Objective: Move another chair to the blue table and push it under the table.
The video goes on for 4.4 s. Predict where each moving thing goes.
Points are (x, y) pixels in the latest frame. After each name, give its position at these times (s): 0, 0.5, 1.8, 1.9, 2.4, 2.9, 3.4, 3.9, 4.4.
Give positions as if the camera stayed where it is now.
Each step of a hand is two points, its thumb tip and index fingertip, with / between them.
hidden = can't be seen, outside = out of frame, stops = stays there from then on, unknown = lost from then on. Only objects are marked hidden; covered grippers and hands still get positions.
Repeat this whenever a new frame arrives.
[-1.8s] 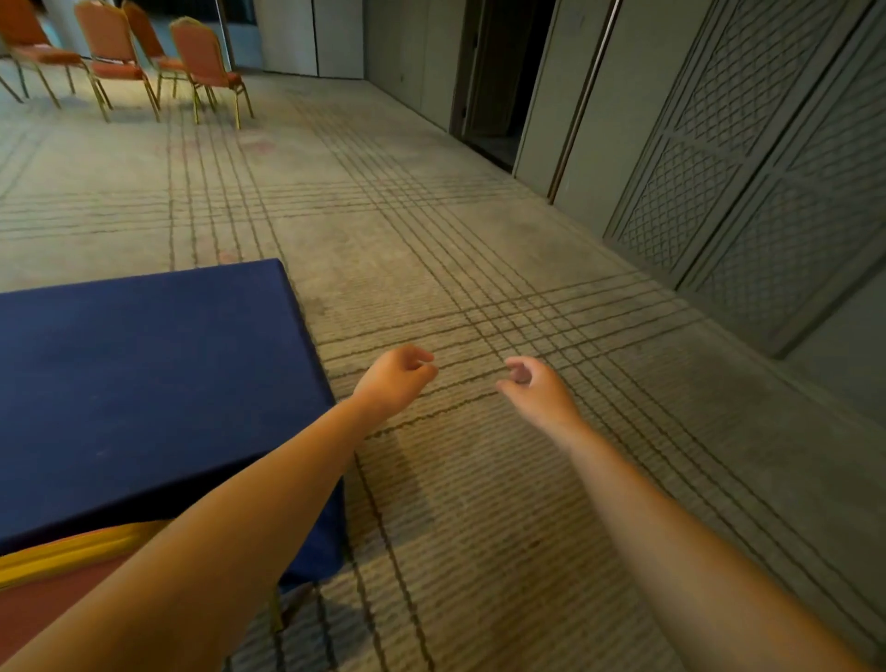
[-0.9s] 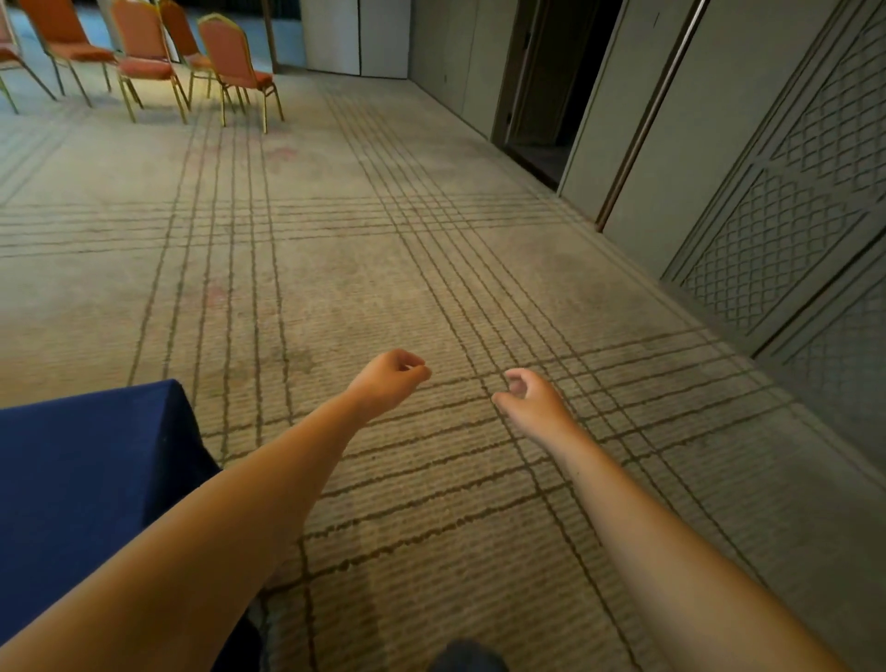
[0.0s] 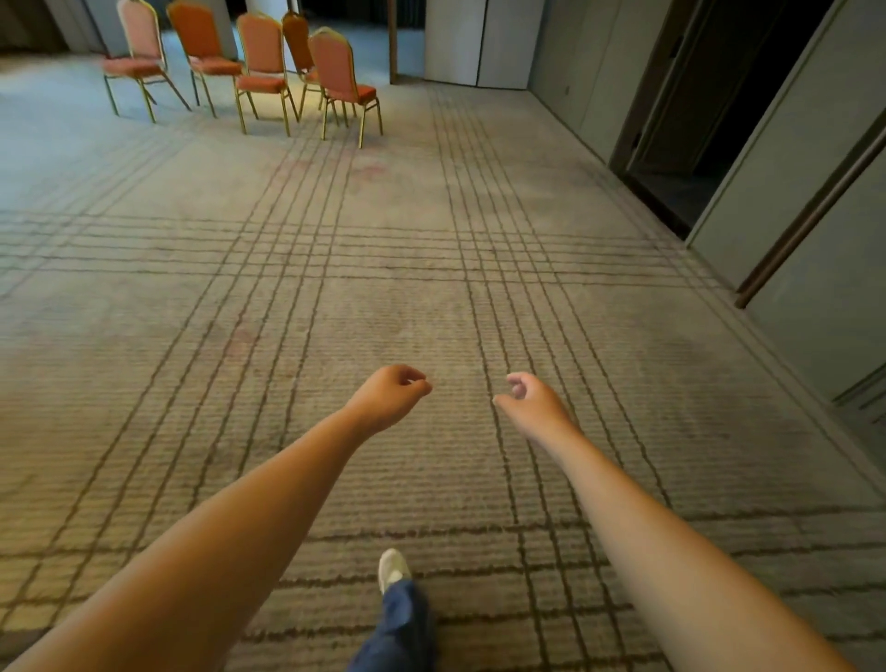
left hand: (431, 384)/(428, 385) (404, 220)/(403, 229) (375, 38)/(374, 43) (375, 39)/(374, 43) (374, 27)/(373, 31) (363, 19)/(361, 23) (348, 12)/(347, 17) (329, 3)/(329, 6) (306, 1)/(307, 4)
right hand: (493, 395)/(504, 380) (451, 233)/(459, 230) (401, 42)/(407, 40) (400, 42)/(405, 40) (393, 29)/(397, 29) (380, 21)/(382, 20) (363, 15)/(364, 15) (340, 8)/(341, 7) (318, 5)/(319, 4)

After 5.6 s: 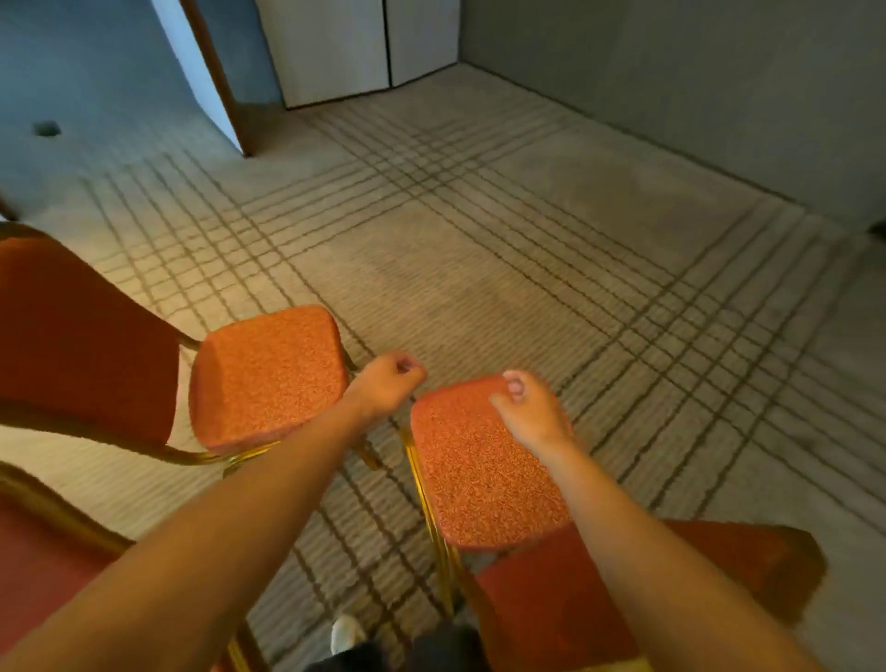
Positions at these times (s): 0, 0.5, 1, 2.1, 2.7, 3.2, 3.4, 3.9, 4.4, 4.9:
orange banquet chair with gold frame: (498, 485) (498, 485) (498, 485) (492, 455) (491, 457) (505, 451) (518, 451) (551, 440) (565, 466) (643, 485)
left hand: (422, 368)/(424, 376) (476, 341)/(466, 344) (490, 350)/(495, 350) (480, 368)/(465, 380) unknown
right hand: (487, 396)/(498, 378) (511, 392)/(523, 386) (544, 431)/(553, 439) (549, 519)/(543, 534) (548, 521)/(529, 528) (561, 500)/(538, 511) (578, 498)/(549, 526) (636, 517)/(589, 522) (684, 570)/(624, 590) (762, 629)/(695, 641)

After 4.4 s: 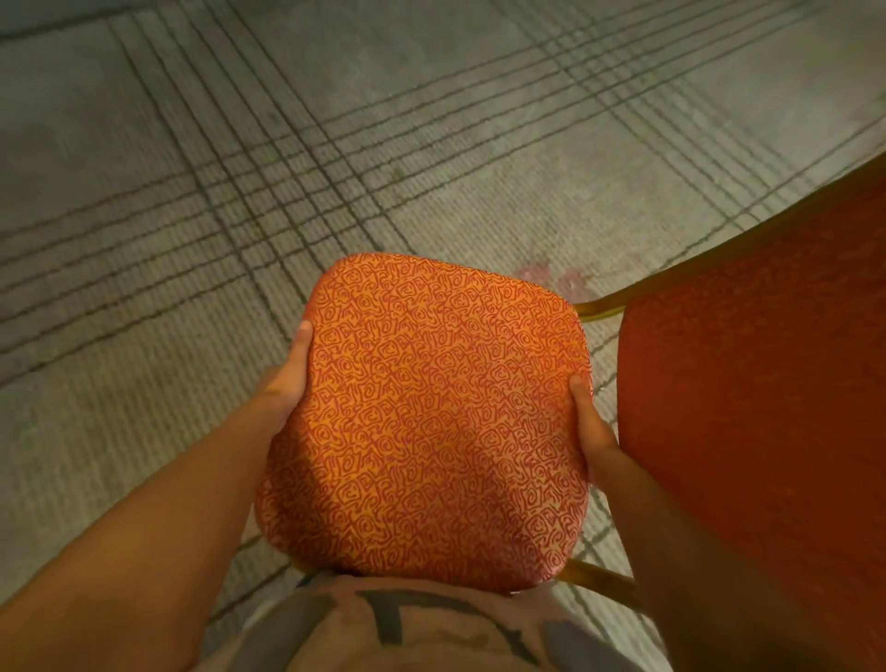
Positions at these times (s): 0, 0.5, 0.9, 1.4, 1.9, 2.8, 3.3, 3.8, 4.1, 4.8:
orange banquet chair with gold frame: (446, 423) (474, 362) (501, 286) (572, 209) (652, 142) (754, 22) (812, 5) outside outside outside
left hand: (296, 327)/(317, 367) (361, 236)/(353, 289) (415, 144)/(400, 207) (523, 50)/(496, 113) outside/(596, 52) outside outside outside outside outside
right hand: (571, 370)/(554, 407) (612, 335)/(584, 366) (627, 259)/(595, 302) (704, 147)/(661, 204) (792, 74)/(742, 139) outside/(840, 2) outside outside outside outside

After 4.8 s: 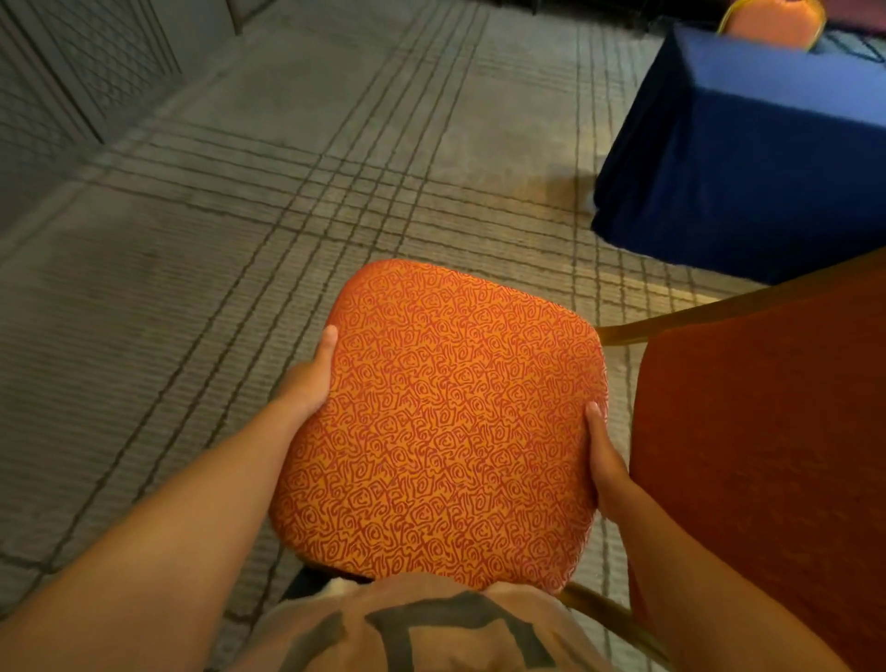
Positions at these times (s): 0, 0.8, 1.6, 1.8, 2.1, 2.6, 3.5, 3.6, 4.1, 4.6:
orange banquet chair with gold frame: (464, 427) (455, 143) (467, 45) (467, 5) outside outside outside outside outside outside
left hand: (337, 327)/(330, 380) (385, 70)/(378, 122) outside/(412, 30) outside outside outside outside outside outside outside
right hand: (595, 400)/(565, 416) (533, 111)/(523, 158) (527, 27)/(520, 75) outside/(516, 29) outside/(531, 6) outside outside outside outside outside

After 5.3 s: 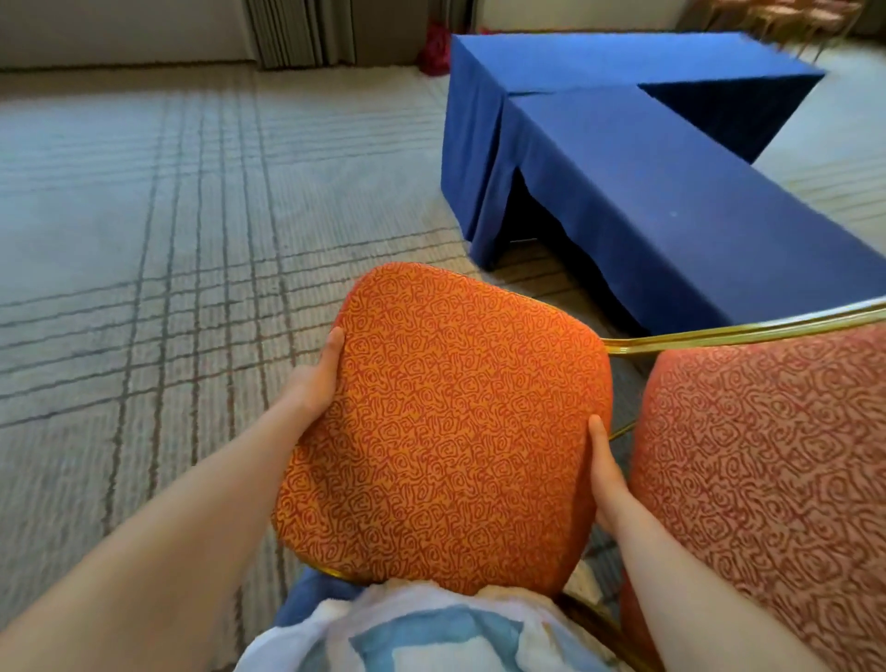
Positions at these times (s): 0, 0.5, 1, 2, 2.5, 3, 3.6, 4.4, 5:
orange banquet chair with gold frame: (465, 430) (443, 291) (493, 262) (543, 268) (530, 304) (527, 346) (528, 361) (515, 363) (515, 363)
left hand: (342, 324)/(328, 376) (381, 177)/(375, 221) (484, 160)/(469, 195) (633, 221)/(598, 231) (606, 289)/(583, 280) (603, 326)/(581, 320) (597, 343)/(578, 332) (552, 304)/(537, 306) (515, 248)/(500, 263)
right hand: (599, 424)/(575, 444) (532, 311)/(516, 335) (549, 287)/(537, 326) (538, 288)/(516, 316) unknown

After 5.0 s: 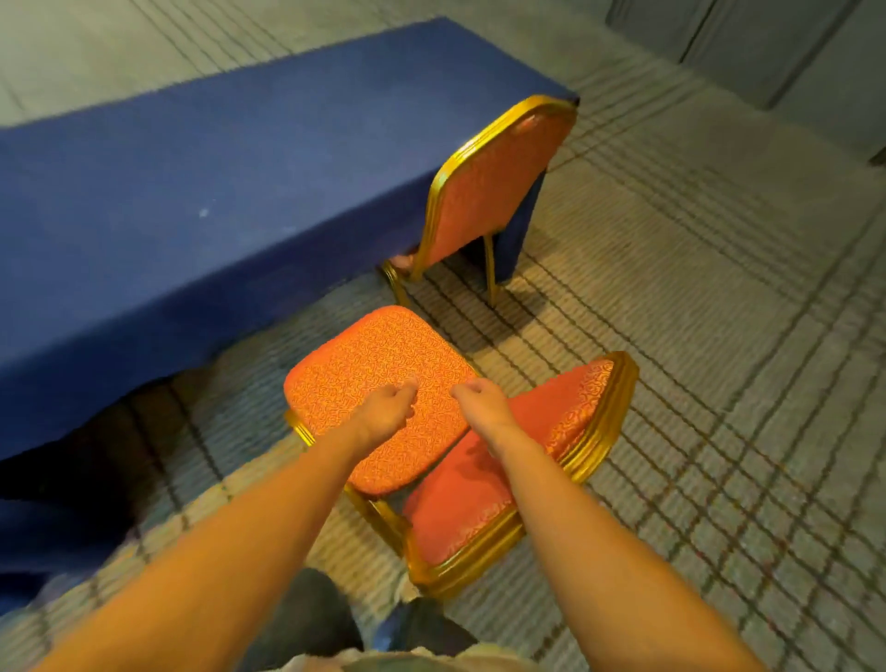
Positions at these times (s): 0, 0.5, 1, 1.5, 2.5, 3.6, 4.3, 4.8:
orange banquet chair with gold frame: (401, 409) (401, 409) (403, 402) (403, 403) (387, 385) (354, 308) (344, 291) (322, 241)
left hand: (415, 377)/(419, 402) (438, 435)/(436, 469) (453, 451)/(436, 478) (440, 481)/(412, 495) (405, 459)/(386, 499) (269, 291)/(248, 319) (268, 278)/(249, 311) (266, 217)/(260, 244)
right hand: (450, 389)/(449, 396) (469, 414)/(481, 426) (530, 398)/(532, 393) (521, 400)/(524, 393) (499, 364)/(514, 371) (376, 241)/(392, 253) (361, 234)/(380, 241) (331, 202)/(348, 215)

